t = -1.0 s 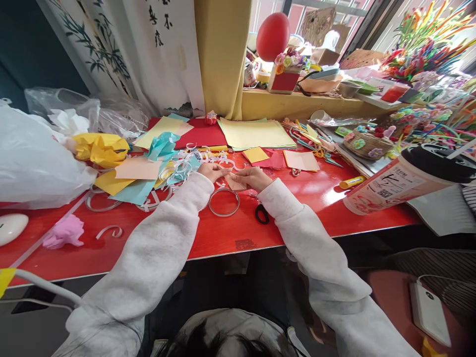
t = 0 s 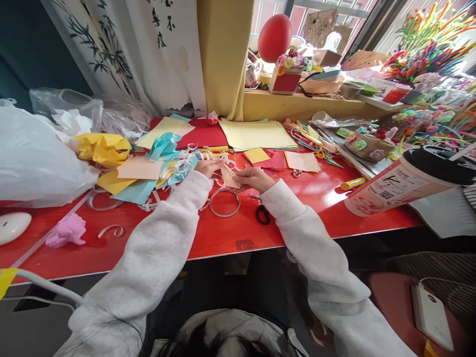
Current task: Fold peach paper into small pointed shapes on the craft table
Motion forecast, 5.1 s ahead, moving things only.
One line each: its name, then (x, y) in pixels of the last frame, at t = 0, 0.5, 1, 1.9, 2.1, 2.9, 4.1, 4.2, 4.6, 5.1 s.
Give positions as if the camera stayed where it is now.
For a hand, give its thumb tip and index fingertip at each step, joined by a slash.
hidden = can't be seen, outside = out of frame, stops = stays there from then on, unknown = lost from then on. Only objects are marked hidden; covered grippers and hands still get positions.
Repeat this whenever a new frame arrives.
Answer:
folded peach paper: (230, 178) (229, 178) (228, 179) (232, 167) (233, 169) (233, 174) (233, 178) stops
left hand: (227, 161)/(227, 166) (223, 162)/(221, 165) (227, 157)/(226, 162) (236, 172)/(233, 169) (236, 171)/(235, 165) (229, 173)/(234, 170) (232, 169)/(233, 169) stops
right hand: (231, 179)/(229, 182) (231, 181)/(229, 183) (230, 182)/(236, 187) (238, 165)/(244, 166) (240, 171)/(247, 169) (239, 167)/(234, 174) (238, 177)/(232, 179) (237, 179)/(231, 181) (232, 180)/(229, 184) (233, 182)/(228, 188)

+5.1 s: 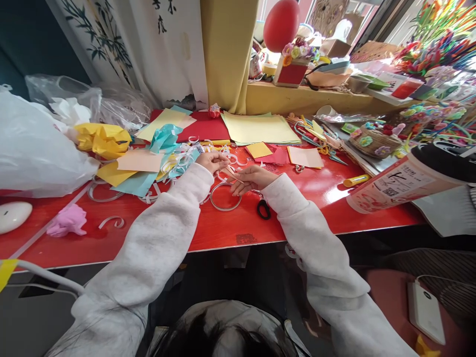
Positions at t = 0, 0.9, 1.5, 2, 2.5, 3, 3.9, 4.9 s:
folded peach paper: (231, 172) (234, 164) (229, 171) (228, 172) (232, 167) (238, 165) stops
left hand: (232, 163)/(229, 162) (232, 153)/(228, 154) (234, 161)/(229, 165) (235, 159)/(229, 167) (237, 164)/(229, 161) (239, 163)/(235, 159) (237, 162)/(231, 158) (240, 167)/(234, 167)
right hand: (234, 176)/(229, 182) (232, 172)/(232, 177) (230, 175)/(227, 181) (228, 180)/(228, 183) (239, 161)/(240, 163) (237, 163)/(234, 161) stops

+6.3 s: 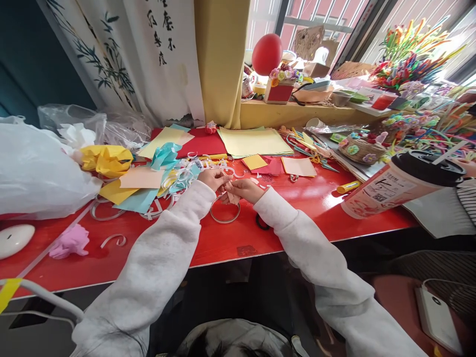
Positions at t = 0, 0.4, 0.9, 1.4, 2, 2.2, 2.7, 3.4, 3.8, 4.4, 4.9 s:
folded peach paper: (232, 193) (230, 192) (230, 180) (235, 172) (226, 176) (236, 169) (249, 158) (249, 163) (248, 163) (246, 169) (244, 166)
thin roll of double-sided tape: (225, 208) (225, 208) (225, 208) (225, 208) (225, 208) (225, 208) (223, 212) (237, 178) (241, 181) (240, 188) (239, 184)
left hand: (234, 177)/(227, 183) (229, 173)/(224, 180) (228, 168)/(220, 174) (241, 180)/(230, 184) (233, 171)/(227, 178) (231, 170)/(228, 172) (228, 201)/(230, 198) (222, 176)/(232, 166) (235, 192)/(246, 189) (244, 197)/(249, 197) (237, 176)/(238, 172)
right hand: (225, 188)/(225, 193) (224, 189)/(224, 194) (230, 179)/(232, 179) (235, 173)/(237, 179) (226, 186)/(231, 188) (233, 176)/(237, 180) (247, 165)/(246, 169) (245, 169)/(244, 171) (244, 170)/(244, 173) (245, 174)/(244, 176) (242, 173)/(241, 174)

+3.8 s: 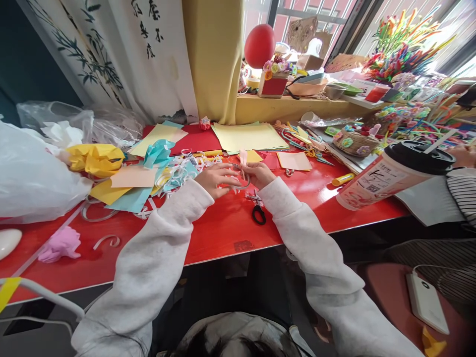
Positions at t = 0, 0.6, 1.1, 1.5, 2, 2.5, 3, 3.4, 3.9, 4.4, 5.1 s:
folded peach paper: (243, 159) (241, 164) (240, 162) (239, 153) (228, 159) (227, 161) (226, 160) stops
thin roll of double-sided tape: (236, 177) (235, 184) (233, 180) (233, 197) (234, 194) (227, 192) stops
left hand: (231, 188)/(242, 185) (240, 193)/(245, 193) (232, 172)/(232, 167) (236, 172)/(236, 163) (229, 165)/(219, 148) (228, 162)/(219, 155) (232, 166)/(218, 146) (228, 166)/(210, 144) (228, 165)/(215, 151) stops
right hand: (239, 166)/(239, 169) (240, 170)/(239, 171) (237, 169)/(236, 170) (238, 162)/(237, 166) (230, 171)/(228, 174) (230, 171)/(229, 177) (229, 171)/(228, 176) (229, 172)/(228, 176) (228, 171)/(230, 179) (228, 171)/(228, 177) (228, 171)/(226, 176)

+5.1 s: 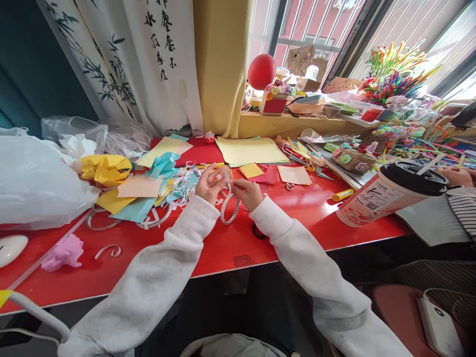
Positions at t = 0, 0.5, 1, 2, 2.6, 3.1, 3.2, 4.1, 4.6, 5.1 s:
left hand: (229, 178)/(216, 163) (229, 179)/(220, 166) (228, 179)/(221, 169) (229, 178)/(225, 175) (229, 176)/(224, 175) (229, 175)/(223, 175) (229, 176)/(223, 174) (227, 178)/(221, 177) (225, 178)/(221, 177) (228, 181)/(219, 169)

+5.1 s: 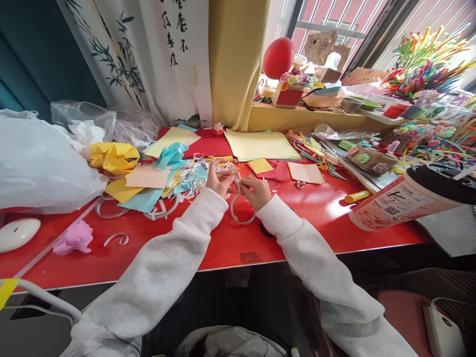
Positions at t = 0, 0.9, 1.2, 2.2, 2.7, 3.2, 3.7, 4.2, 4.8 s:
folded peach paper: (235, 175) (234, 176) (241, 182) (256, 175) (257, 176) (256, 177) (256, 177) (253, 174) (250, 174)
thin roll of double-sided tape: (243, 208) (246, 211) (247, 217) (248, 212) (249, 213) stops
left hand: (238, 176)/(228, 164) (237, 176)/(237, 175) (246, 182)/(242, 182) (256, 189)/(251, 191) (256, 189)/(251, 194) (258, 189)/(249, 197) (257, 190)/(248, 202) (255, 189)/(252, 192) (258, 191)/(249, 194)
right hand: (239, 184)/(237, 191) (238, 190)/(231, 183) (243, 177)/(238, 178) (261, 166)/(255, 164) (263, 166)/(257, 163) unknown

